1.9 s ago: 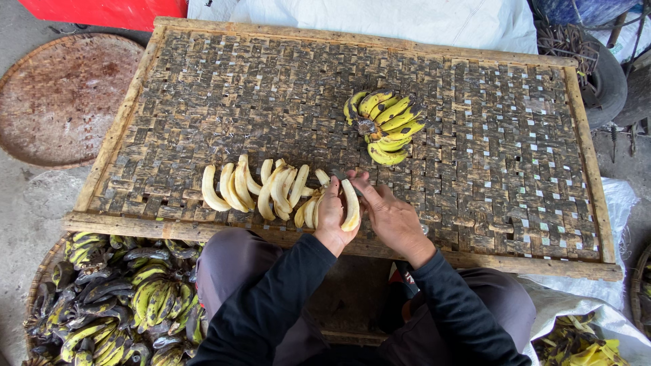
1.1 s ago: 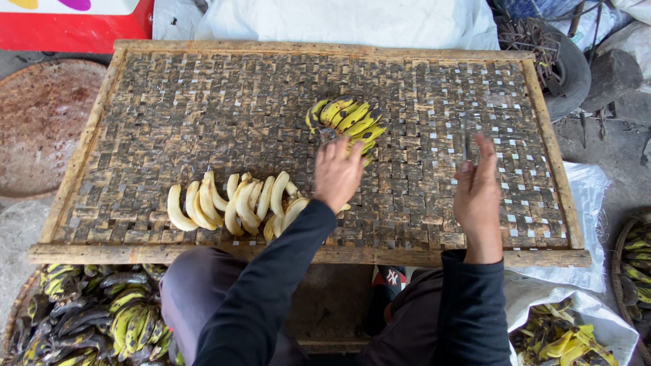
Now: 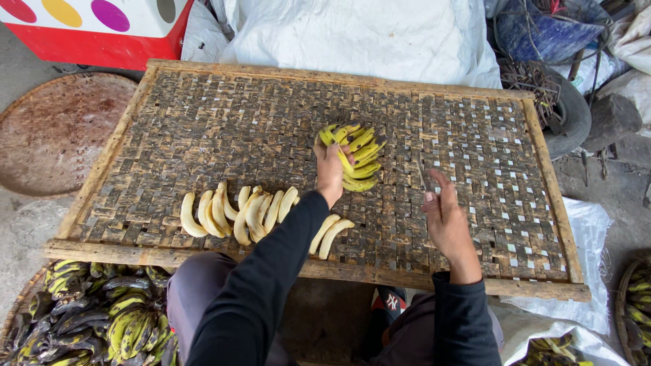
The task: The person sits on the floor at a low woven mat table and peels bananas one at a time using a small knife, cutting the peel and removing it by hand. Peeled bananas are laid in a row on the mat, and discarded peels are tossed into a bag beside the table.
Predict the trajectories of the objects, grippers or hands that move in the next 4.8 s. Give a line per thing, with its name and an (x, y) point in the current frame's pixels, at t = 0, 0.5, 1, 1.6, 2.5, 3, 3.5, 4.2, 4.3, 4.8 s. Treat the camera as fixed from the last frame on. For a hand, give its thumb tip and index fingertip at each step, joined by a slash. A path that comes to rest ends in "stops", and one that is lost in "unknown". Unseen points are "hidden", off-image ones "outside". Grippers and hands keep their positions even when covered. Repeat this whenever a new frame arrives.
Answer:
small knife: (423, 178) (357, 204) (338, 203) (344, 193) hidden hidden hidden (342, 199) (351, 198) (362, 191)
small yellow banana: (344, 160) (340, 210) (338, 199) (346, 215) (291, 190) (302, 200) (314, 203) (322, 209) (325, 210) (329, 214)
left hand: (344, 136)/(336, 128) (350, 220)/(345, 200) (338, 215)/(338, 193) (341, 222)/(346, 204) (274, 176)/(282, 173) (287, 186)/(299, 186) (297, 193)/(309, 182) (311, 206)/(317, 198) (312, 205)/(321, 197) (314, 200)/(321, 194)
right hand: (430, 194)/(434, 172) (366, 216)/(356, 197) (350, 220)/(359, 196) (357, 212)/(365, 200) (590, 270)/(566, 261) unknown

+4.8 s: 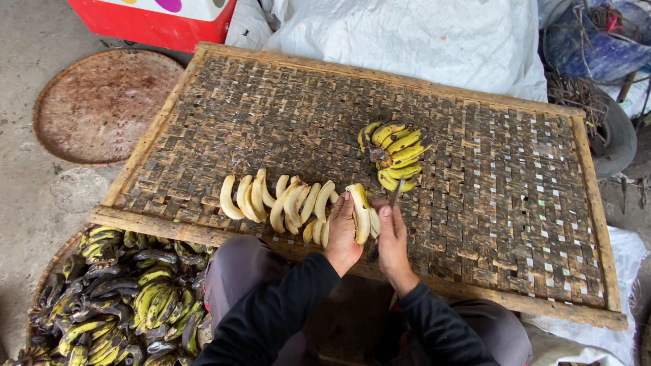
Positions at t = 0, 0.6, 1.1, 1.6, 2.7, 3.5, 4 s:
small knife: (397, 193) (389, 195) (413, 194) hidden (334, 228) (340, 208) hidden
small yellow banana: (360, 212) (360, 214) (368, 212) (341, 207) (336, 205) (352, 222) (347, 221)
wide banana peel: hidden (368, 197) (389, 202) outside hidden hidden hidden
left hand: (346, 197)/(354, 191) (353, 200)/(351, 193) (361, 195)/(358, 185) (332, 181)/(342, 178) (317, 182)/(328, 179) (340, 196)/(351, 195) (332, 197)/(352, 196)
right hand: (379, 210)/(374, 207) (373, 211)/(369, 206) (391, 207)/(393, 205) outside (348, 242)/(353, 211) (362, 228)/(364, 204) (366, 223)/(355, 196)

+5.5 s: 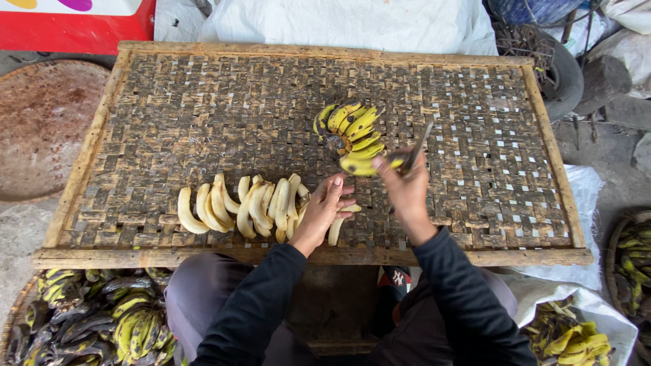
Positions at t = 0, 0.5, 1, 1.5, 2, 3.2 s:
small knife: (420, 144) (326, 202) (328, 194) hidden hidden hidden
yellow banana with dark tip: (374, 165) (318, 190) (323, 195) (349, 216) (338, 206) (337, 209)
banana peel strip: hidden hidden hidden (391, 181) (619, 310) hidden
left hand: (337, 180)/(344, 178) (311, 179)/(313, 183) (319, 190)/(320, 188) (345, 203)/(356, 189) (339, 193)/(342, 188) (324, 196)/(332, 191)
right hand: (375, 160)/(391, 154) (342, 213)/(349, 182) (343, 209)/(351, 190) (421, 169)/(417, 165) outside/(630, 307) (409, 220)/(413, 208)

